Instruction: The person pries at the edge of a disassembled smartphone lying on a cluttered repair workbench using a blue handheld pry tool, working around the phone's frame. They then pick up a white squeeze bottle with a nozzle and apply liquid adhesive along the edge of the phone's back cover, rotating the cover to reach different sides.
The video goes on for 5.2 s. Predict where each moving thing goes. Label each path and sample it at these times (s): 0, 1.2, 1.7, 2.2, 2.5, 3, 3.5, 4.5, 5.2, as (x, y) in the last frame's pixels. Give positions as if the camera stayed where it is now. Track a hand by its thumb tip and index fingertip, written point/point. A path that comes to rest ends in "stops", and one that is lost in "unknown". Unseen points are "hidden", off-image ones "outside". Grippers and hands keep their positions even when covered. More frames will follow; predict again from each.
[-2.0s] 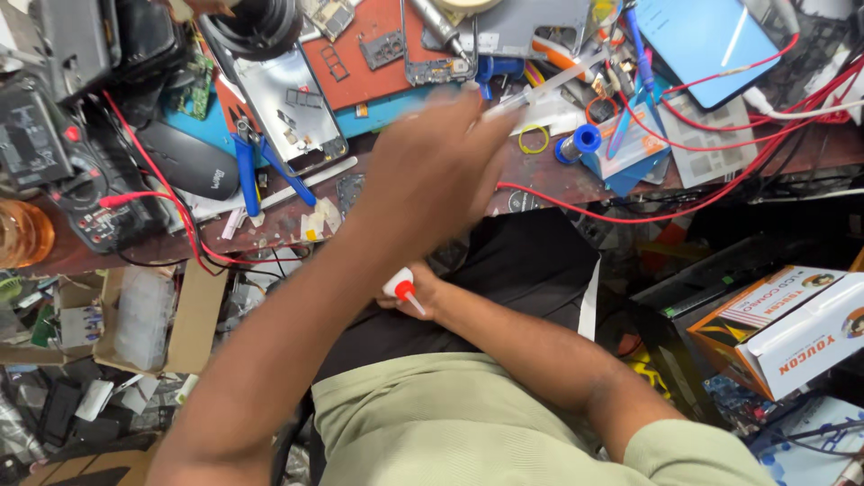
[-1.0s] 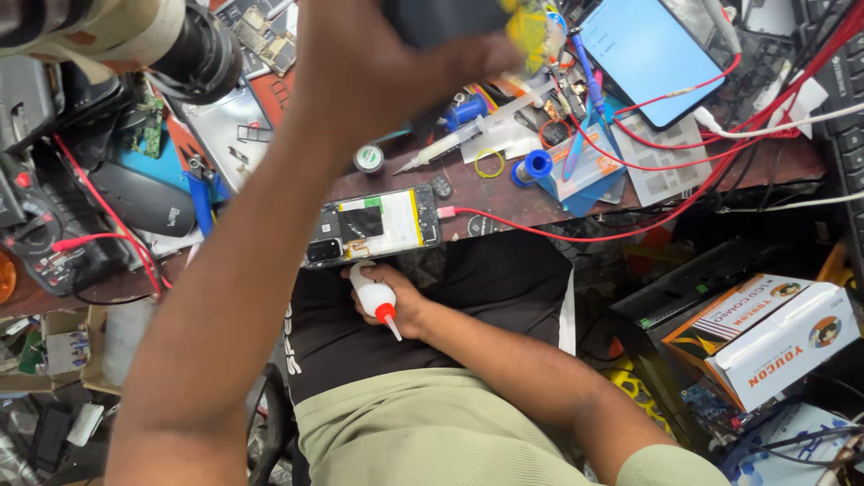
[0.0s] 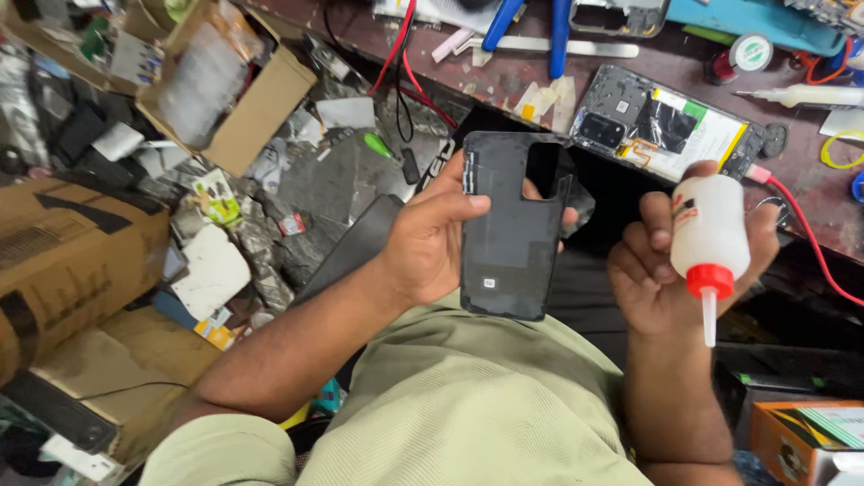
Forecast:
white glue bottle with red cap: (709, 234) (698, 246) (711, 247) (786, 256) (811, 260) (751, 281) (614, 233) (603, 275) (606, 317)
dark phone back cover: (513, 225) (506, 215) (503, 221) (512, 282) (519, 278) (501, 228) (464, 186) (464, 183) (449, 184)
left hand: (482, 200)/(499, 169) (493, 185)/(504, 191) (490, 184)/(499, 183) (529, 234)/(527, 243) (522, 252)/(561, 236) (462, 167)/(542, 162) (421, 140)/(507, 173) (415, 138)/(497, 159) (428, 151)/(488, 182)
right hand: (775, 220)/(697, 190) (769, 225)/(681, 195) (788, 227)/(694, 197) outside/(773, 202) outside/(807, 210) (814, 320)/(738, 254) (658, 286)/(654, 223) (577, 298)/(661, 256) (579, 280)/(556, 290)

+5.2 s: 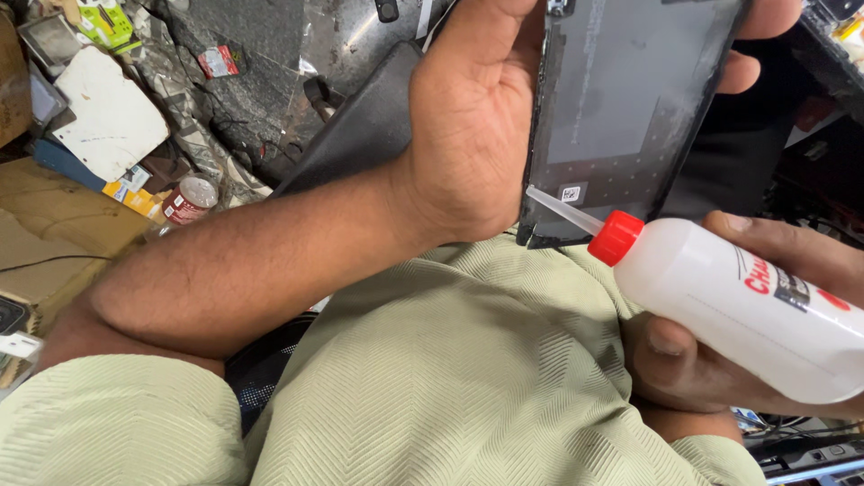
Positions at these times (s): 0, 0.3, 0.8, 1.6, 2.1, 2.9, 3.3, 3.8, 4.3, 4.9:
white glue bottle with red cap: (736, 306) (721, 320) (719, 335) (759, 335) (752, 351) (799, 335) (815, 338) (829, 318) (831, 322) (852, 320)
dark phone back cover: (621, 101) (605, 98) (593, 93) hidden hidden (575, 83) (585, 75) (620, 79) (636, 84) (666, 96)
left hand: (574, 14)/(668, 98) (570, 24)/(647, 102) (567, 36)/(614, 104) unknown
right hand: (704, 248)/(658, 252) (722, 256)/(650, 301) (707, 265)/(642, 315) (751, 262)/(678, 308) (798, 298)/(753, 261) (747, 306)/(829, 284) (751, 292)/outside (733, 282)/(860, 254) (754, 298)/(854, 270) (769, 301)/(863, 267)

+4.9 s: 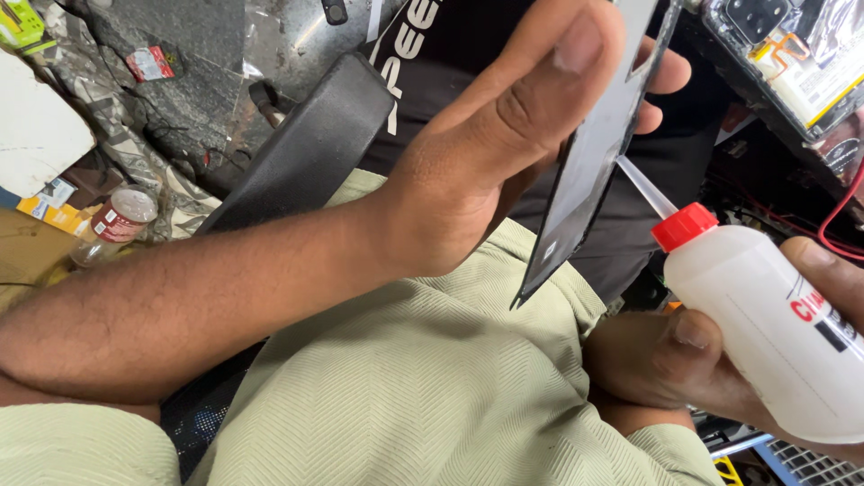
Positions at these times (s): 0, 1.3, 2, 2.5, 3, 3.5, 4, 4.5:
white glue bottle with red cap: (763, 324) (827, 306) (826, 320) (802, 339) (799, 350) (830, 331) (855, 286) outside
dark phone back cover: (597, 149) (652, 155) (640, 169) (634, 170) (641, 168) (652, 176) (662, 185) (682, 192)
left hand: (530, 94)/(618, 36) (580, 136)/(651, 60) (575, 143)/(649, 40) (567, 137)/(648, 61) (589, 135)/(676, 62) (604, 131)/(692, 63) (625, 133)/(710, 79) (698, 109)/(763, 69)
right hand: (697, 309)/(770, 276) (768, 326)/outside (780, 350)/outside (809, 408)/(784, 339) (790, 333)/(843, 349) (801, 338)/(857, 348) (837, 367)/outside outside

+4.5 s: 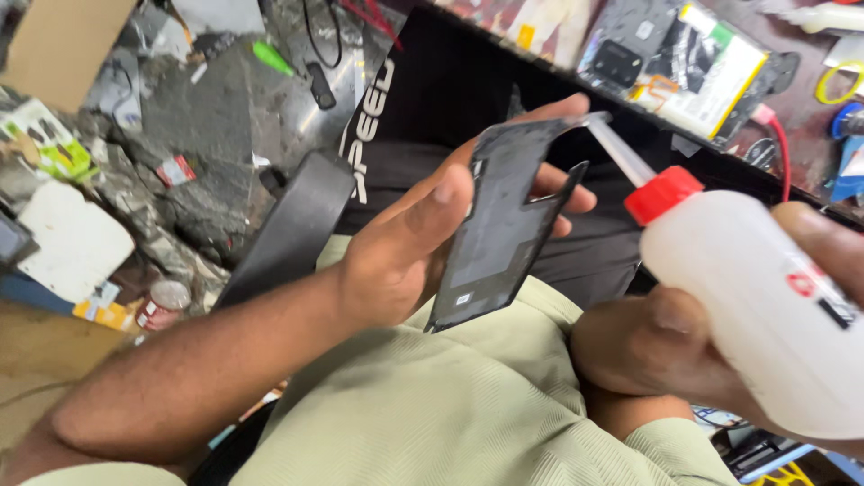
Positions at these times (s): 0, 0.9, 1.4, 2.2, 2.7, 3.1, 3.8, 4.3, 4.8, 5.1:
white glue bottle with red cap: (756, 304) (656, 311) (677, 327) (640, 318) (625, 320) (612, 330) (776, 162) (743, 117) (774, 71) (787, 58)
dark phone back cover: (502, 223) (500, 231) (504, 230) (493, 224) (485, 214) (482, 196) (463, 177) (475, 150) (482, 132) (489, 135)
left hand: (451, 178)/(560, 125) (463, 163)/(556, 140) (464, 162)/(561, 193) (441, 148)/(555, 119) (414, 132)/(534, 107) (409, 111)/(535, 157) (352, 63)/(496, 48) (374, 28)/(505, 37) outside/(516, 31) (403, 5)/(522, 34)
right hand: (691, 235)/(848, 191) (576, 286)/(716, 260) (616, 342)/(679, 209) (708, 342)/(616, 299) (700, 374)/(650, 285) (580, 359)/(596, 240) (796, 192)/(863, 166) (714, 112)/(835, 119) (739, 70)/outside (747, 57)/outside

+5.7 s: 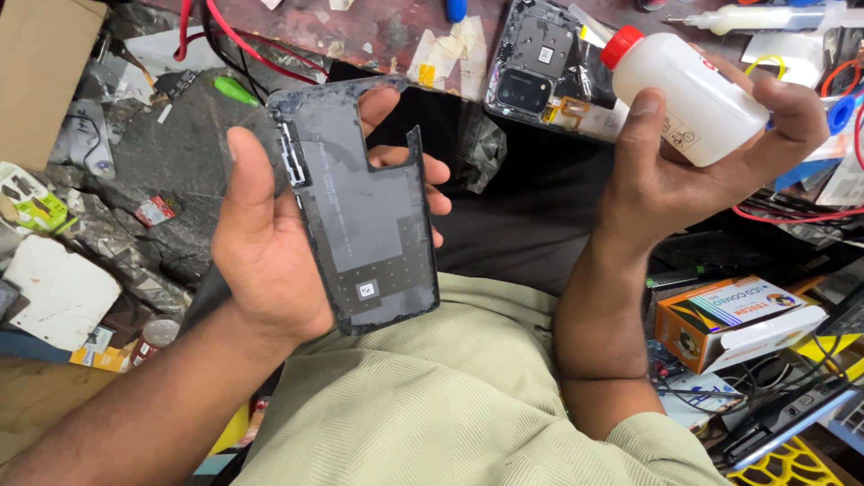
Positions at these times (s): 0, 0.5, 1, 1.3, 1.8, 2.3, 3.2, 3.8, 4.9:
white glue bottle with red cap: (689, 96) (729, 112) (755, 124) (776, 132) (786, 145) (804, 157) (803, 164) (800, 196) (774, 241)
dark phone back cover: (358, 207) (387, 212) (401, 213) (406, 212) (408, 215) (409, 221) (402, 218) (413, 225) (419, 234)
left hand: (222, 135)/(393, 98) (255, 144)/(416, 116) (275, 148)/(420, 126) (285, 151)/(424, 130) (293, 156)/(427, 136) (299, 167)/(428, 146) (293, 165)/(423, 148) (309, 173)/(432, 156) (327, 190)/(439, 171)
right hand: (647, 99)/(756, 98) (691, 109)/(807, 115) (714, 119)/(827, 131) (736, 120)/(856, 134) (754, 132)/(861, 147) (773, 147)/outside (777, 156)/outside (771, 185)/(863, 204) (739, 228)/(836, 247)

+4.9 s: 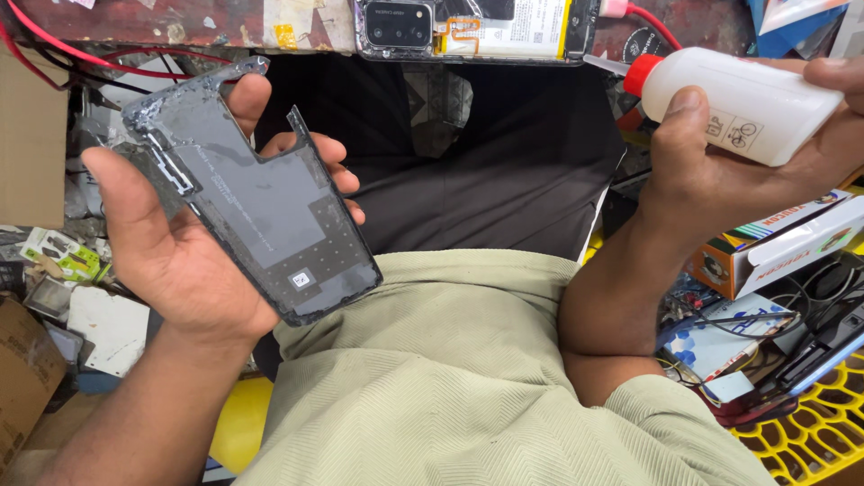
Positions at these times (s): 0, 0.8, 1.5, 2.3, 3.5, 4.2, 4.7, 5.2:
white glue bottle with red cap: (736, 104) (683, 118) (585, 113) (466, 111) (293, 91) (340, 4) (323, 84) (494, 82)
dark phone back cover: (250, 196) (221, 212) (173, 206) (102, 209) (42, 221) (7, 221) (18, 223) (55, 239)
left hand: (74, 164)/(255, 116) (26, 182)/(226, 125) outside/(186, 114) outside/(140, 102) outside/(88, 96) outside/(64, 92) outside/(70, 94) outside/(78, 120)
right hand: (691, 100)/(817, 88) (643, 115)/(757, 106) (546, 108)/(667, 86) (431, 101)/(530, 81) (265, 86)/(328, 58) (322, 24)/outside (301, 81)/(347, 41) (540, 113)/(492, 39)

